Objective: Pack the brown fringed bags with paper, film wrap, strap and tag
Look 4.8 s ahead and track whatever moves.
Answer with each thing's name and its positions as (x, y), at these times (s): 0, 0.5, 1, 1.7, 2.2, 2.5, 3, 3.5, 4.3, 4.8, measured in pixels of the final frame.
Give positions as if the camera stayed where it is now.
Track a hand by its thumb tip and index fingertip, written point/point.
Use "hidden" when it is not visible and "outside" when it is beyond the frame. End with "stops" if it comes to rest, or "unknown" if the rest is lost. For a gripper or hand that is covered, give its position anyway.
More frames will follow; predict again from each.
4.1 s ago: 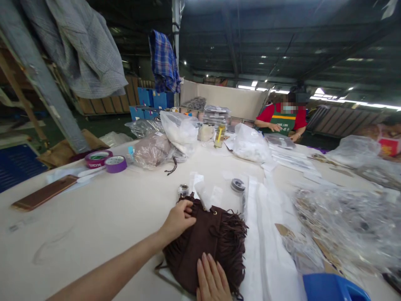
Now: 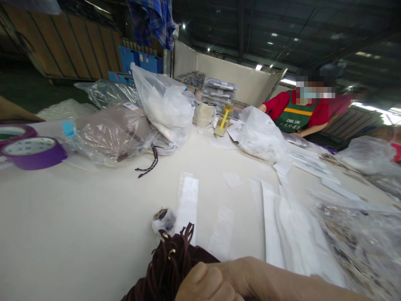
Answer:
brown fringed bag: hidden hidden (170, 278) outside outside outside outside outside outside hidden
translucent white wrapping strip: (221, 234) (221, 234) (221, 234) (228, 248) (238, 254) (241, 258) outside outside outside outside

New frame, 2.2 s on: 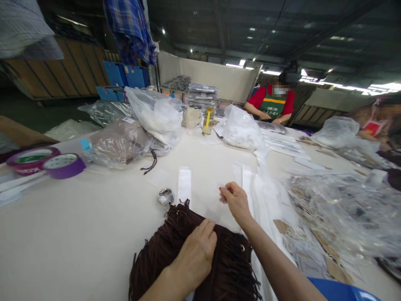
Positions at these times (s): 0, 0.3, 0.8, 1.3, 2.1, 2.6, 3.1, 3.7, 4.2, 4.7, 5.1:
brown fringed bag: (194, 261) (195, 263) (195, 287) (194, 295) outside outside outside outside (193, 299) (196, 289) (199, 283)
translucent white wrapping strip: (217, 206) (216, 204) (203, 234) (196, 259) (188, 281) (191, 279) (191, 286) (186, 298) (192, 287) (196, 279) (195, 282)
left hand: (209, 241)/(216, 238) (207, 251)/(216, 236) (212, 251)/(216, 245) (191, 281)/(199, 271) outside/(186, 278) outside outside outside outside outside outside
right hand: (220, 188)/(225, 193) (220, 184)/(226, 191) (204, 248)/(204, 253) (196, 290)/(186, 285) outside outside outside outside outside outside outside

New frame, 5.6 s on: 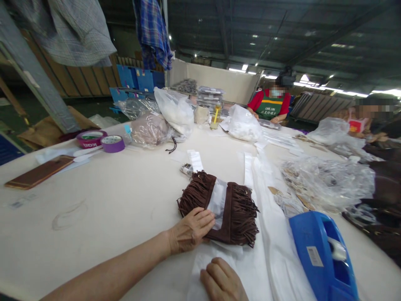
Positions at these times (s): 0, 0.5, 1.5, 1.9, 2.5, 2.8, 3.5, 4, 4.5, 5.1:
piece of clear tape: hidden hidden hidden hidden hidden hidden (359, 282) hidden hidden (214, 204)
left hand: (209, 235)/(216, 224) (210, 241)/(214, 219) (211, 223)/(213, 225) (210, 226)/(217, 217) (211, 226)/(220, 212) (210, 227)/(220, 213) (207, 222)/(220, 215) (207, 222)/(219, 215) (212, 227)/(219, 213) (216, 228)/(218, 210)
right hand: (207, 278)/(200, 279) (217, 219)/(216, 223) (216, 211)/(218, 216) (217, 209)/(219, 216) (221, 206)/(222, 211) (226, 202)/(226, 204) (361, 278)/(350, 287) unknown

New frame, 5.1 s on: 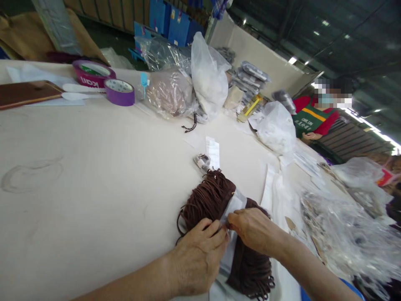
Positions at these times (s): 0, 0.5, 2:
translucent white wrapping strip: (231, 219) (231, 228) (233, 228)
right hand: (233, 223)/(232, 228) (232, 223)/(233, 227) (244, 204)/(245, 204)

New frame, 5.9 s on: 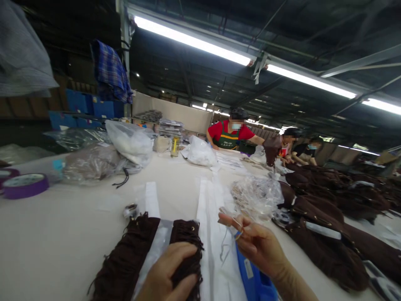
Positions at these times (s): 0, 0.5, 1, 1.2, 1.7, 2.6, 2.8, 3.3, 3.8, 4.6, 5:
hang tag with string loop: (226, 242) (182, 290) outside outside outside outside outside outside outside outside (180, 287)
left hand: (185, 279)/(194, 256) (186, 289)/outside outside outside (182, 290)/(164, 291) (193, 275)/(178, 275) (194, 274)/(177, 275) (179, 267)/(166, 268) (162, 265)/(149, 271) (172, 258)/(163, 262) (205, 243)/(191, 242)
right hand: (246, 232)/(245, 230) (221, 279)/(219, 273) (220, 300)/(219, 295) outside/(221, 299) (210, 297)/(210, 296) outside outside outside outside (193, 288)/(193, 283) (196, 275)/(193, 251)

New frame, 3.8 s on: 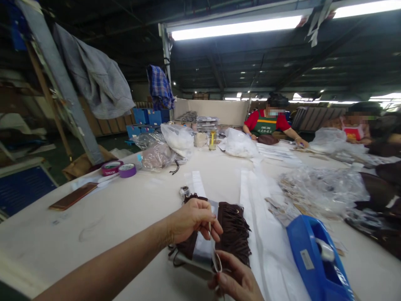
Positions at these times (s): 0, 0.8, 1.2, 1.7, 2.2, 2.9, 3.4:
hang tag with string loop: (217, 266) (221, 252) (236, 239) (245, 249) (251, 247) (237, 237) (223, 227)
left hand: (220, 219)/(211, 222) (227, 217)/(220, 220) (257, 204)/(243, 204) (274, 206)/(262, 207) (269, 207)/(258, 208) (239, 197)/(231, 200) (233, 193)/(226, 195)
right hand: (221, 276)/(211, 259) (245, 251)/(245, 248) (248, 239)/(242, 223) (234, 262)/(229, 236) (242, 265)/(228, 237) (228, 250)/(222, 252) (232, 224)/(220, 223)

